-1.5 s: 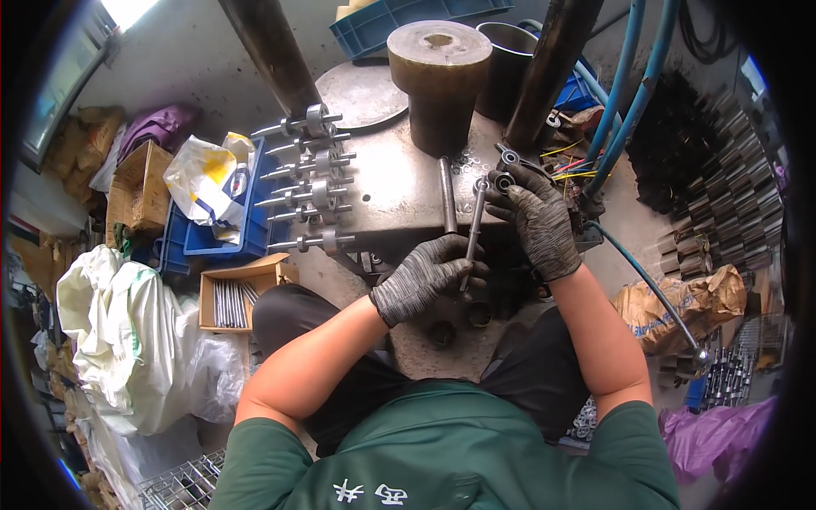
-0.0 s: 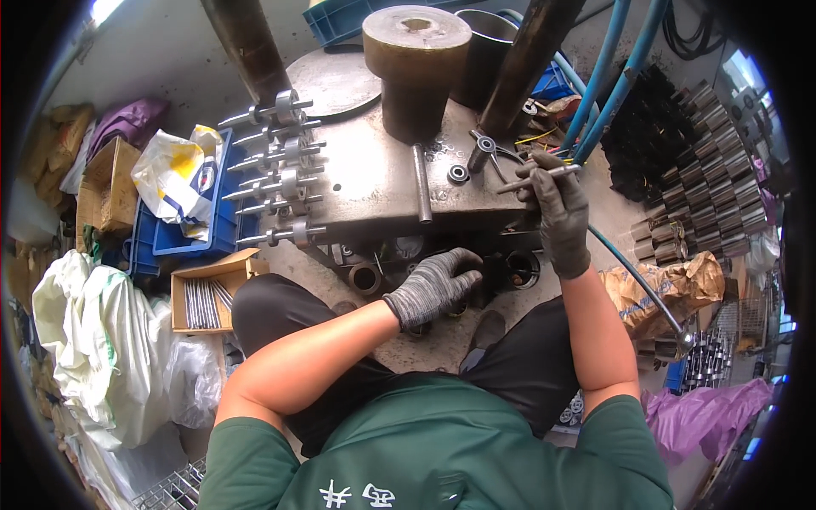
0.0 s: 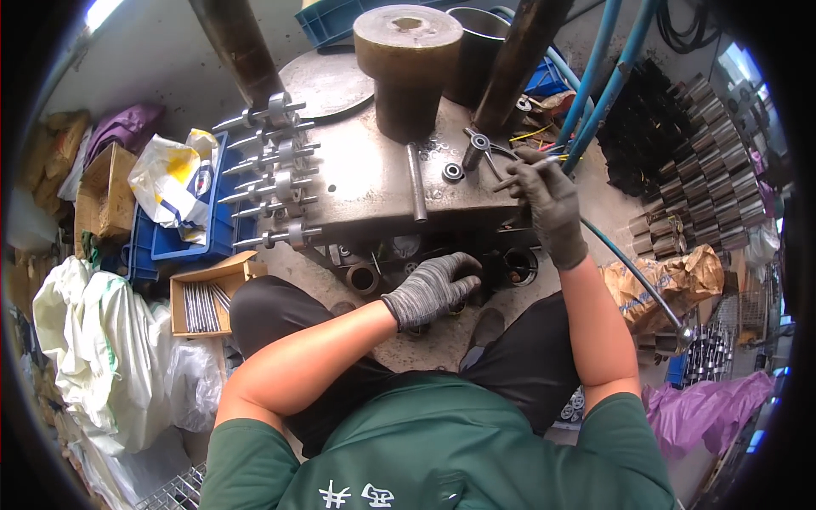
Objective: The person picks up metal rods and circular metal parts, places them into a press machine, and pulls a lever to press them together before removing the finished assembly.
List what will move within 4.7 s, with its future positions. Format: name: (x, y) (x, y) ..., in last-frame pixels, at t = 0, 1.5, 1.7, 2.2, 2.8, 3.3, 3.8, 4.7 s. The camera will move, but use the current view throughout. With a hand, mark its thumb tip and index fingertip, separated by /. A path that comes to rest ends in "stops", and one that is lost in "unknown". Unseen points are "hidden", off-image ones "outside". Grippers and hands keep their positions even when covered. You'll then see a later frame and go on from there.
thin steel shaft: (529, 173) (407, 277) (402, 273) hidden hidden hidden (459, 269) (439, 242)
small ball bearing: hidden hidden hidden hidden hidden hidden (458, 263) (432, 216)
round slotted metal rotor: hidden hidden hidden hidden (609, 353) (472, 226) (437, 13) (413, 20)
left hand: (474, 281)/(474, 266) (417, 314)/(422, 294) (415, 314)/(419, 294) (424, 319)/(424, 299) (454, 332)/(458, 315) (492, 289)/(498, 274) (476, 292)/(478, 291) (450, 240)/(446, 242)
right hand: (512, 173)/(504, 161) (562, 399)/(560, 392) (549, 400)/(556, 391) (546, 392)/(554, 389) (621, 356)/(605, 334) (467, 255)/(483, 195) (432, 29)/outside (570, 152)/(563, 121)

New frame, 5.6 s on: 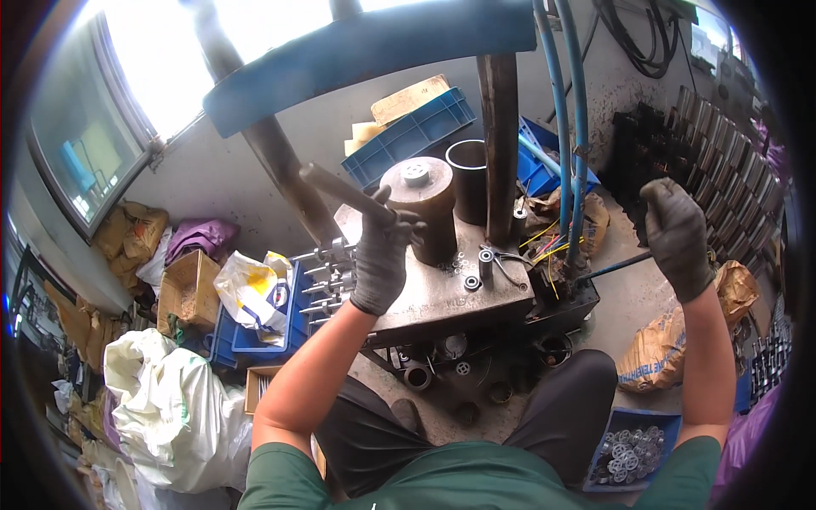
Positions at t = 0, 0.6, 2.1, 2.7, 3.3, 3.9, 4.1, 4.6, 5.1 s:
thin steel shaft: (403, 224) (402, 159) (410, 152) (413, 154) (412, 151) (412, 151) (413, 153) stops
small ball bearing: (422, 213) (393, 144) (406, 128) (409, 131) (408, 133) (408, 132) (408, 133) (408, 138) hidden
long steel sleeve tube: (344, 193) (356, 104) (393, 86) (400, 96) (402, 103) (402, 105) (401, 103) (402, 109) (403, 112)
blue press lever with ball knob: (624, 264) (618, 253) (613, 335) (617, 331) (633, 264) (614, 339) (615, 334) (616, 337) (615, 328)
left hand: (406, 222)/(387, 192) (394, 137)/(388, 124) (415, 141)/(401, 115) (419, 139)/(407, 120) (418, 138)/(420, 140) (420, 140)/(418, 141) (420, 141)/(418, 142) (417, 137)/(417, 139) (415, 137)/(418, 149)
right hand: (652, 203)/(647, 196) (625, 184)/(631, 164) (621, 407)/(628, 405) (631, 395)/(634, 388) (659, 196)/(655, 177) (621, 416)/(624, 407) (626, 401)/(626, 390) (625, 410)/(628, 404) (631, 395)/(627, 377)

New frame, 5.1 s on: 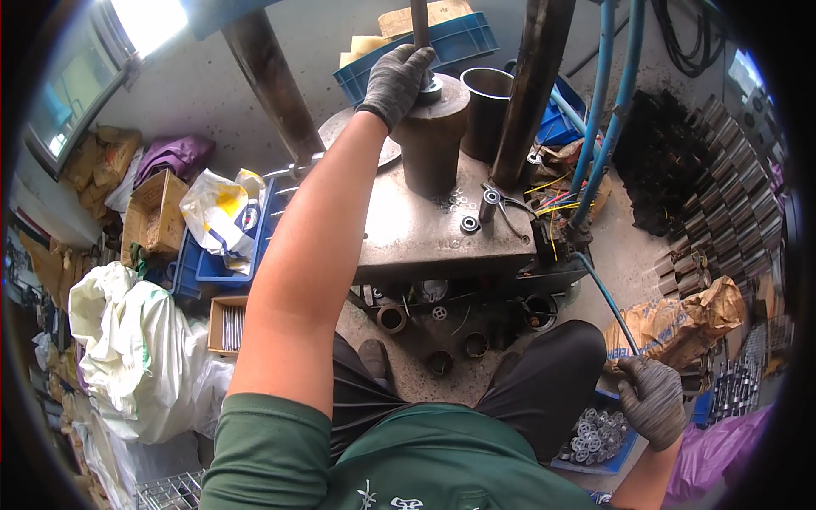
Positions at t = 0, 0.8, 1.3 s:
blue press lever with ball knob: (612, 307) (614, 304) (642, 243)
right hand: (623, 387)/(622, 367) (631, 377)/(629, 360) (696, 178)/(697, 159)

